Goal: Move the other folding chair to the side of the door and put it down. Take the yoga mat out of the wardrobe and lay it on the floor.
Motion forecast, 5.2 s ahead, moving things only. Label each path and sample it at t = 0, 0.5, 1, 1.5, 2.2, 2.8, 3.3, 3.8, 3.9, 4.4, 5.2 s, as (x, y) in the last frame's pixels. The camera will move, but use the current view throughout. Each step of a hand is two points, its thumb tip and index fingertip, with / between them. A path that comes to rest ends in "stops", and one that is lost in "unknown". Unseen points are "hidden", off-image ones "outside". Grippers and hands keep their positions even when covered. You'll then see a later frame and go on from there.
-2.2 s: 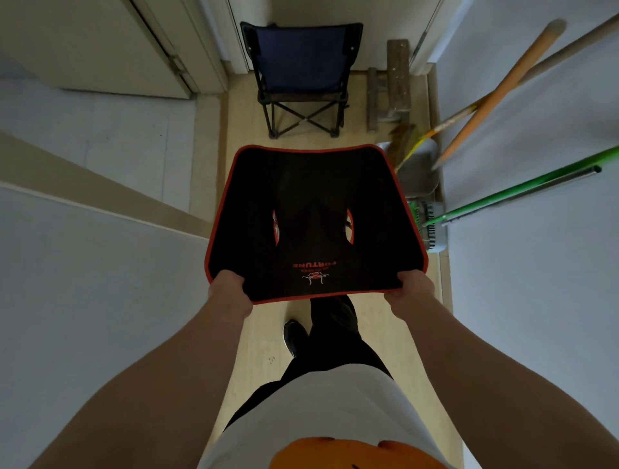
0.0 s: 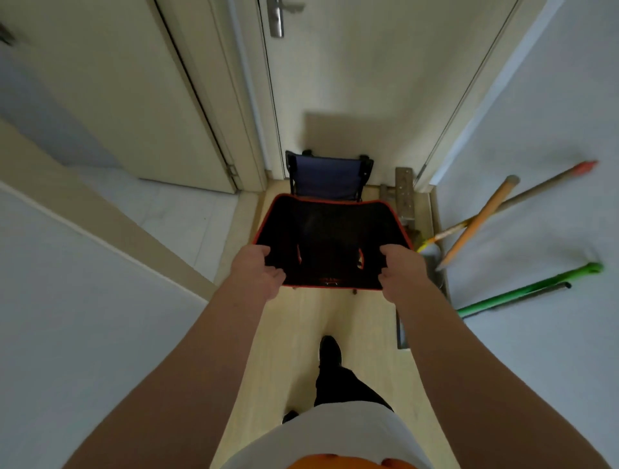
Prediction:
black folding chair with red trim: (331, 244) (338, 268) (338, 268) (338, 268) hidden hidden hidden hidden hidden hidden hidden
left hand: (274, 255)/(270, 262) (261, 228)/(272, 219) outside/(168, 436) unknown

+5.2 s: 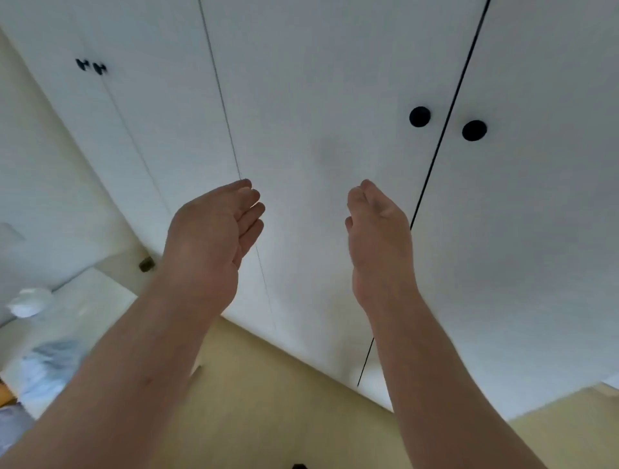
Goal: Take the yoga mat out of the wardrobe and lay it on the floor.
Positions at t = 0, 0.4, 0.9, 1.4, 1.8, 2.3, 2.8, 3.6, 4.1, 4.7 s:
white wardrobe door with black knob: (324, 155) (324, 155) (324, 155) (324, 155) (324, 155) (318, 105) (318, 128) (281, 176) (216, 192) (176, 181)
left hand: (243, 196)/(251, 186) (297, 164)/(307, 156) (384, 161)/(402, 155) (421, 163)/(433, 156) (421, 144)/(427, 136) (412, 155)/(426, 122) (351, 180)/(362, 152) (284, 254)/(281, 238) (147, 278)/(135, 257) outside/(9, 243)
right hand: (357, 188)/(369, 194) (404, 166)/(388, 183) (520, 172)/(548, 164) (563, 180)/(562, 190) (550, 162)/(543, 172) (521, 169)/(517, 159) (415, 170)/(404, 207) (303, 228)/(292, 223) (171, 257)/(172, 236) (28, 249)/(41, 213)

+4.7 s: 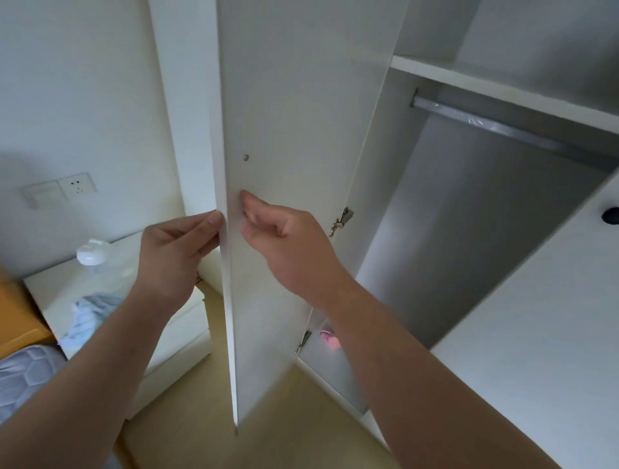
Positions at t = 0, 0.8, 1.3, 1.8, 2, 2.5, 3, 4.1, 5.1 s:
white wardrobe door with black knob: (546, 348) (546, 348) (546, 348) (546, 348) outside outside outside outside (507, 459)
left hand: (219, 217)/(235, 217) (188, 221)/(194, 209) (449, 236)/(465, 232) (547, 219)/(555, 228) (554, 210)/(561, 217) (569, 220)/(588, 231) outside outside outside
right hand: (246, 225)/(247, 194) (261, 227)/(265, 197) (494, 245)/(496, 229) outside outside outside/(614, 223) outside unknown

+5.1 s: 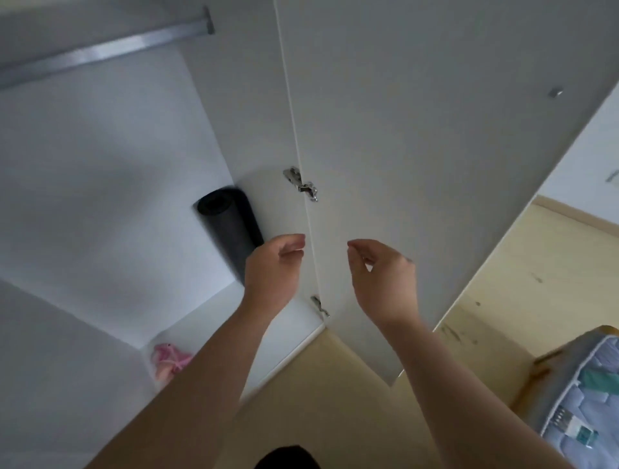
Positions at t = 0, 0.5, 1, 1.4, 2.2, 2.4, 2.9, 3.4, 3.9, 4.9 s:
white wardrobe door with black knob: (426, 160) (426, 160) (426, 160) (426, 160) (426, 160) (426, 160) (426, 160) (426, 160) (426, 160) (402, 143)
rolled dark gray yoga mat: (232, 234) (232, 234) (232, 234) (209, 199) (205, 211) (205, 222) (222, 265) (251, 316) (298, 342) (455, 410)
left hand: (298, 253)/(309, 239) (232, 244)/(237, 237) (216, 224)/(217, 216) (216, 200)/(220, 188) (223, 217)/(230, 212) (223, 230)/(227, 225) (238, 260)/(243, 254) (267, 301)/(277, 292) (317, 330)/(331, 320) (518, 213)/(525, 212)
right hand: (355, 250)/(348, 245) (266, 259)/(262, 260) (235, 235)/(232, 233) (232, 220)/(232, 221) (233, 227)/(235, 227) (233, 233)/(241, 231) (236, 273)/(267, 248) (274, 313)/(290, 302) (327, 338)/(334, 339) (497, 371)/(508, 371)

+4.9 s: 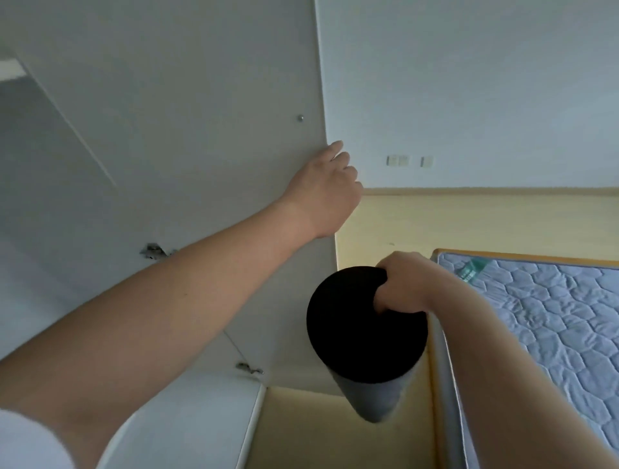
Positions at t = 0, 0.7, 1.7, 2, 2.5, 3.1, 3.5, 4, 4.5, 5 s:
white wardrobe door with black knob: (232, 179) (186, 191) (53, 258) (27, 250) outside outside (12, 257) stops
rolled dark gray yoga mat: (368, 343) (366, 446) (226, 468) (197, 447) (161, 439) (148, 449) outside outside hidden outside
left hand: (329, 192)/(334, 191) (271, 251)/(290, 269) outside outside outside outside outside unknown
right hand: (378, 301)/(384, 296) (355, 379)/(347, 364) (206, 389)/(213, 371) (170, 361)/(180, 345) (135, 348)/(145, 333) (122, 358)/(134, 343) outside/(63, 466) unknown

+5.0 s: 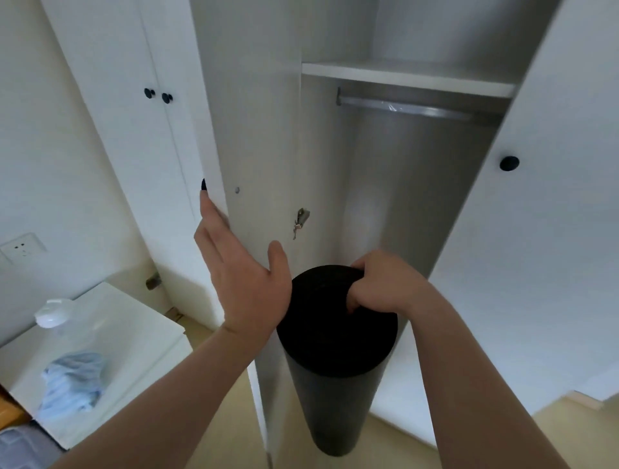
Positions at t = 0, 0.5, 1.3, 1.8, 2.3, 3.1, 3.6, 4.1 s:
white wardrobe door with black knob: (256, 189) (361, 187) (379, 158) (379, 158) (388, 171) hidden hidden hidden
rolled dark gray yoga mat: (337, 360) (427, 387) (458, 342) (452, 330) (482, 361) outside outside hidden
left hand: (269, 245)/(200, 197) (411, 248)/(394, 188) (450, 226)/(464, 181) (451, 221)/(469, 173) (473, 237)/(484, 183) outside outside unknown
right hand: (347, 306)/(345, 291) (457, 337)/(456, 326) (503, 317)/(510, 314) (503, 313)/(512, 314) (542, 352)/(549, 350) outside outside unknown

